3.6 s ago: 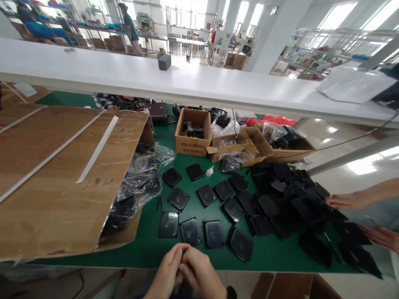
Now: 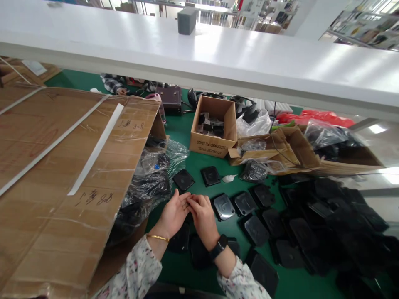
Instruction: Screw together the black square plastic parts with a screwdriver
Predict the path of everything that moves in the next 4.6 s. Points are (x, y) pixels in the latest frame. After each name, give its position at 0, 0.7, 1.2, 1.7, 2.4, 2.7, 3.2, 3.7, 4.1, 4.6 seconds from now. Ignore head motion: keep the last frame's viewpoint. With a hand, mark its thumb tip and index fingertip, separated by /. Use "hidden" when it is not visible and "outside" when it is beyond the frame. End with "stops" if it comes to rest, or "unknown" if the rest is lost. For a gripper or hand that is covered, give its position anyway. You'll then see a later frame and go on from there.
left hand: (177, 188)/(192, 192) (188, 186)/(183, 170) (186, 185)/(183, 170) (184, 184)/(183, 170) (184, 182)/(183, 171) (189, 183)/(184, 171) (186, 183)/(184, 171) (191, 184)/(187, 170) (194, 182)/(185, 171) (212, 187)/(215, 172)
right hand: (192, 206)/(186, 200) (195, 180)/(192, 181) (194, 181)/(193, 182) (191, 184)/(193, 183) (189, 182)/(191, 180) (192, 189)/(193, 181) (190, 182)/(191, 183) (225, 192)/(223, 193) (280, 199)/(276, 197) (227, 195)/(224, 193)

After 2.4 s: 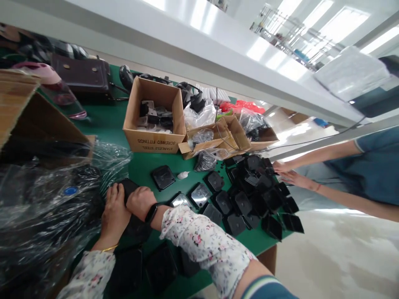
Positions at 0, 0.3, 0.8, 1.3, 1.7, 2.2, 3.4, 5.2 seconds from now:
left hand: (125, 199)/(122, 184) (132, 198)/(123, 184) (129, 199)/(123, 184) (137, 198)/(127, 182) (140, 194)/(125, 183) (165, 192)/(166, 174) (163, 193)/(163, 176) unknown
right hand: (132, 197)/(136, 193) (137, 204)/(139, 193) (134, 197)/(135, 198) (178, 197)/(176, 198) (227, 182)/(224, 181) (182, 196)/(179, 195) (172, 187)/(170, 187) unknown

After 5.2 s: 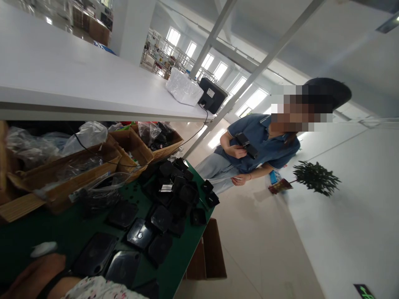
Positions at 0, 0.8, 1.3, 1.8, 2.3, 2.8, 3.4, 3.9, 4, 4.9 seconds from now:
green-handled screwdriver: hidden hidden hidden outside (194, 293) (168, 281) (165, 246) (128, 274) (128, 260) (139, 261)

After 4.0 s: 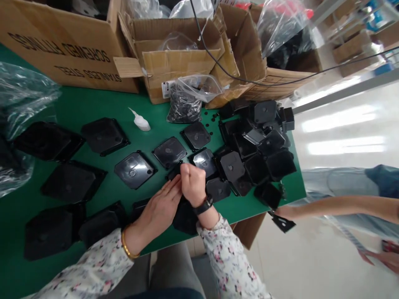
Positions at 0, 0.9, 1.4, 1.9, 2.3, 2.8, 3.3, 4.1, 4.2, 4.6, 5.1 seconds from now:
green-handled screwdriver: (190, 178) (198, 187) (194, 159) (155, 167) (178, 158) (176, 164) (150, 170) (181, 231) (180, 232) (148, 253) (181, 243)
left hand: (176, 200)/(188, 185) (176, 199)/(187, 185) (151, 173)/(164, 161) (149, 170)/(159, 158) (146, 171)/(160, 160) (128, 184)/(120, 155) (133, 182)/(120, 156) (135, 245)/(145, 232) stops
right hand: (183, 164)/(185, 179) (194, 179)/(191, 192) (206, 137)/(199, 157) (141, 153)/(147, 168) (192, 142)/(183, 161) (182, 145)/(175, 166) (142, 158)/(143, 177) (201, 211)/(191, 232) (198, 214)/(186, 234) (132, 253)/(134, 262) (197, 222)/(182, 240)

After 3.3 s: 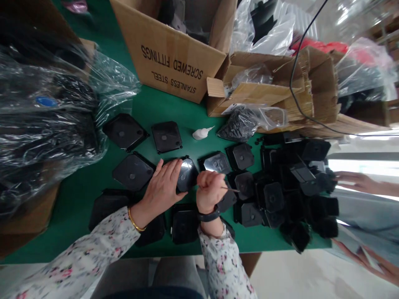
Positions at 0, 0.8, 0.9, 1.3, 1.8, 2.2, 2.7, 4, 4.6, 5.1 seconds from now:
green-handled screwdriver: (215, 185) (232, 250) (228, 251) (198, 268) (233, 264) (237, 246) (199, 190) (187, 262) (133, 298) (122, 257)
left hand: (185, 187)/(184, 162) (180, 249)/(190, 239) (179, 248)/(189, 238) (178, 249)/(190, 240) (179, 249)/(188, 240) (180, 241)/(189, 222) (177, 200)/(186, 186) (140, 254)/(144, 226) (141, 256)/(142, 229) (105, 239)/(94, 211)
right hand: (220, 175)/(210, 190) (253, 239)/(236, 255) (247, 240)/(231, 255) (195, 262)/(188, 268) (252, 250)/(231, 262) (255, 233)/(233, 247) (200, 175)/(193, 188) (205, 244)/(189, 258) (124, 293)/(131, 291) (144, 238)/(131, 258)

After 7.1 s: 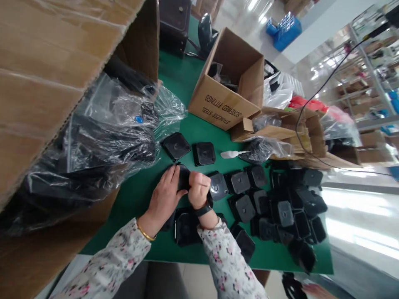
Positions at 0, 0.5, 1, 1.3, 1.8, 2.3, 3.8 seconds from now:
green-handled screwdriver: (199, 184) (225, 176) (244, 172) (234, 154) (241, 152) (240, 155) (189, 144)
left hand: (183, 188)/(180, 168) (184, 186)/(182, 165) (200, 177)/(204, 163) (200, 171)/(208, 160) (201, 171)/(208, 160) (199, 171)/(208, 160) (180, 150)/(176, 132)
right hand: (200, 173)/(194, 188) (239, 160)/(226, 176) (257, 162)/(244, 174) (245, 150)/(231, 161) (252, 138)/(240, 154) (248, 143)/(236, 160) (183, 137)/(184, 152)

